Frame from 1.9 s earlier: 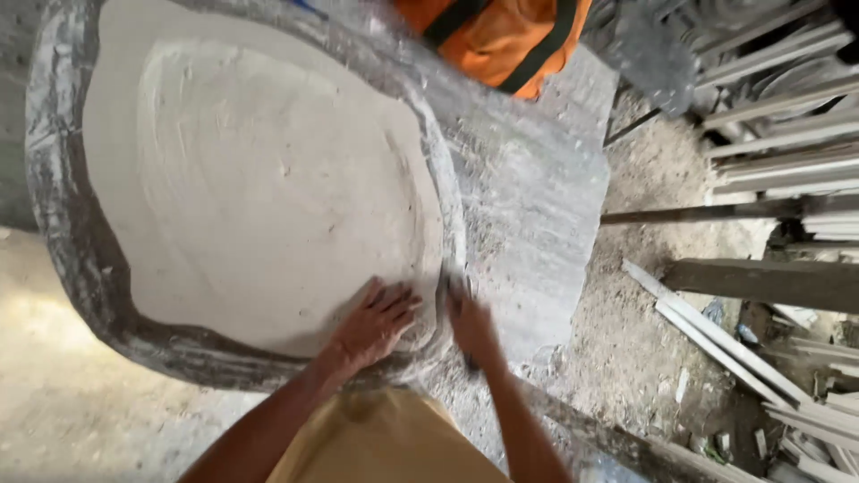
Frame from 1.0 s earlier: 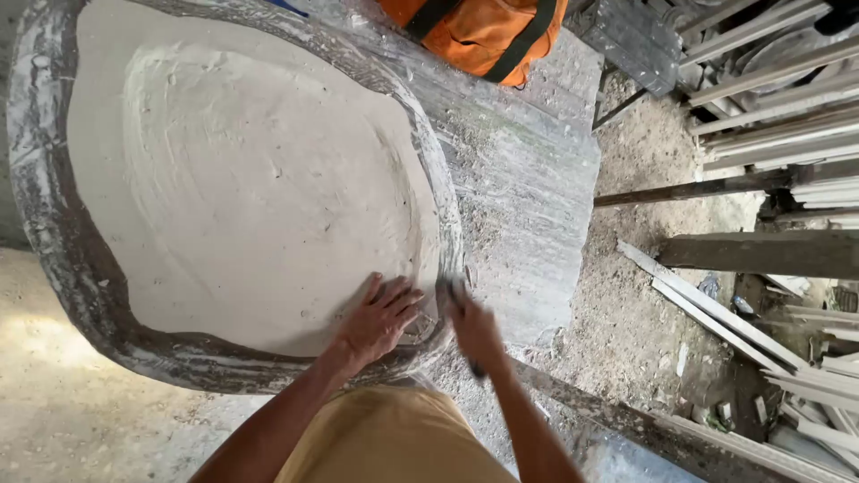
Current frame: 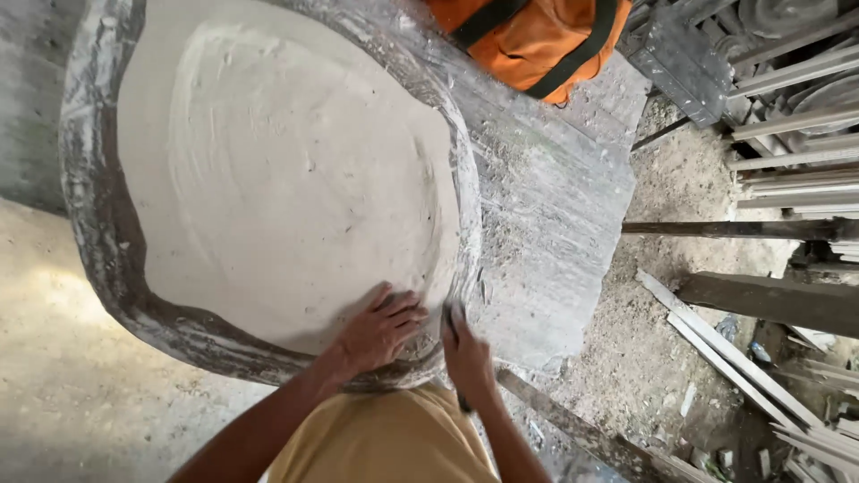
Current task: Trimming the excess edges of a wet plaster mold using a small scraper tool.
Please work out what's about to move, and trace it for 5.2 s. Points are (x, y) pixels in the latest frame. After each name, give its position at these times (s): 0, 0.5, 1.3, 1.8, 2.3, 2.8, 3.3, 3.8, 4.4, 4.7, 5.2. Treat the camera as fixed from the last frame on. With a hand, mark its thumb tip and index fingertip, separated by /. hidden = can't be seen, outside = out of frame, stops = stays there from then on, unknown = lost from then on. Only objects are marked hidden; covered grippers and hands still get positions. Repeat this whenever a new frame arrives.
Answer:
oval mold filled with plaster: (275, 174) (276, 179) (264, 169) (255, 176) (263, 172) (265, 186) (266, 195) stops
scraper with black and yellow handle: (456, 357) (469, 287) (478, 290) (485, 293) (480, 260) (446, 330) (461, 266) (465, 241) (443, 356) (472, 240) (475, 262)
left hand: (401, 348)/(416, 327) (399, 348)/(414, 330) (399, 344)/(414, 319) (399, 351)/(409, 326) (380, 361)/(394, 336) (414, 252)/(404, 216) (414, 261)/(401, 221) stops
right hand: (451, 317)/(458, 296) (455, 275)/(455, 275) (461, 267)/(468, 249) (465, 272)/(465, 263) (466, 241)/(472, 225) (440, 291)/(449, 267) (445, 258)/(453, 237) (448, 236)/(453, 220) (437, 297)/(448, 276) (455, 231)/(457, 232) (459, 251)/(462, 245)

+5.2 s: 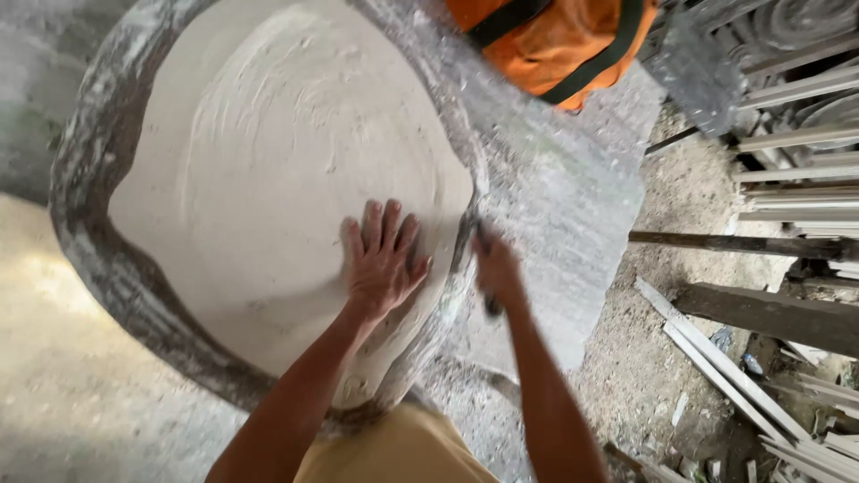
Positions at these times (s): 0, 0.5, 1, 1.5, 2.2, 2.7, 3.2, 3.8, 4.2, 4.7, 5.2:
oval mold filled with plaster: (279, 192) (270, 194) (278, 191) (281, 189) (282, 184) (286, 183) (285, 185) (279, 193) (281, 181) (279, 174) (306, 172)
scraper with black and yellow handle: (486, 266) (470, 329) (481, 324) (519, 194) (493, 251) (488, 199) (475, 227) (434, 332) (441, 343) (503, 298) (522, 271)
left hand: (427, 264)/(412, 219) (423, 260)/(409, 217) (423, 262)/(409, 219) (424, 264)/(411, 221) (422, 266)/(411, 221) (422, 267)/(411, 224) (420, 269)/(409, 225) (413, 266)/(400, 225) (403, 275)/(402, 238) (425, 318)/(423, 270) (341, 289)/(334, 252)
right hand: (470, 253)/(472, 248) (461, 290)/(466, 275) (472, 287)/(475, 270) (501, 177)/(499, 176) (477, 225)/(479, 217) (472, 194)/(475, 177) (458, 215)/(463, 196) (419, 300)/(427, 277) (426, 322)/(435, 294) (490, 272)/(494, 261) (506, 273)/(522, 260)

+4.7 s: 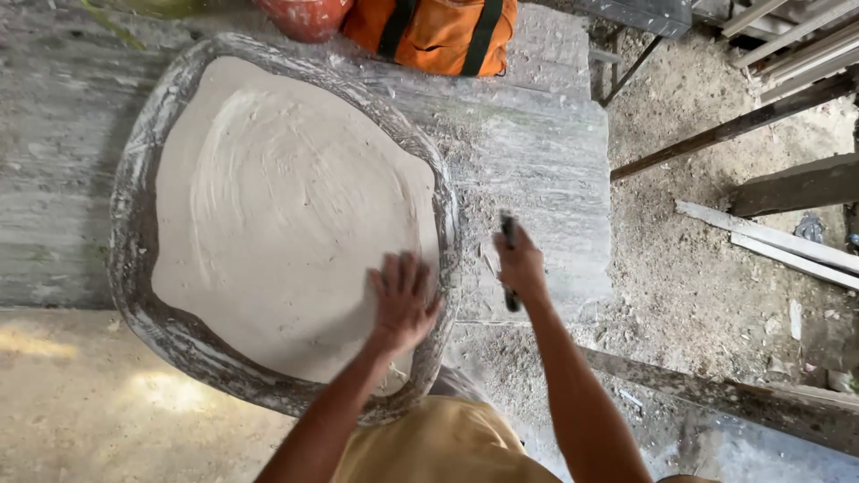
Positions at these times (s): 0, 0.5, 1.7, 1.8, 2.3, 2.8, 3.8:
oval mold filled with plaster: (289, 223) (312, 216) (269, 193) (267, 197) (275, 201) (268, 202) (277, 202)
scraper with black and yellow handle: (510, 260) (530, 235) (508, 227) stops
left hand: (445, 300)/(430, 260) (365, 296)/(349, 269) (399, 267)/(370, 237) (447, 277)/(432, 254) (226, 295)/(177, 282) (175, 308)/(101, 333) (72, 192)/(35, 183)
right hand: (492, 242)/(497, 234) (518, 243)/(531, 227) (516, 237)/(535, 235) (509, 249)/(525, 248) (395, 247)/(404, 219) (433, 218)/(436, 245) (451, 197)/(447, 232)

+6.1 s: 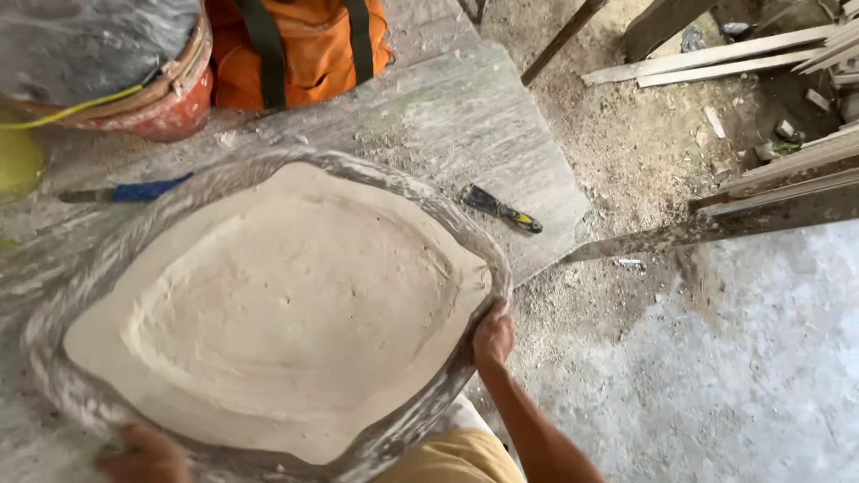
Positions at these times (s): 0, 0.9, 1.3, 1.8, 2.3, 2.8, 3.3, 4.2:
oval mold filled with plaster: (279, 315) (295, 299) (298, 276) (290, 275) (300, 285) (298, 313) (296, 302) (311, 275)
right hand: (503, 300)/(496, 321) (458, 208)/(467, 243) (479, 238)/(477, 267) (441, 182)/(445, 216) (447, 193)/(446, 219) (463, 226)/(466, 245) (454, 206)/(454, 239) (486, 214)/(481, 247)

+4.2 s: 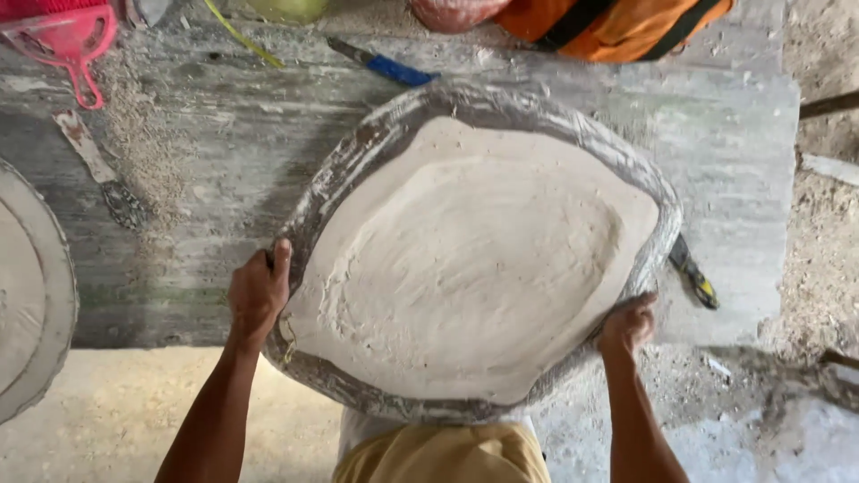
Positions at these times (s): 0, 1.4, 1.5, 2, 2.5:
oval mold filled with plaster: (472, 255) (443, 257) (464, 251) (470, 270) (463, 270)
left hand: (285, 245)/(278, 275) (274, 231)/(277, 241) (274, 223)/(275, 230) (273, 180)/(279, 209) (285, 184)/(271, 207)
right hand: (659, 292)/(633, 319) (656, 249)/(640, 271) (660, 240)/(645, 260) (663, 228)/(647, 263) (625, 236)/(637, 262)

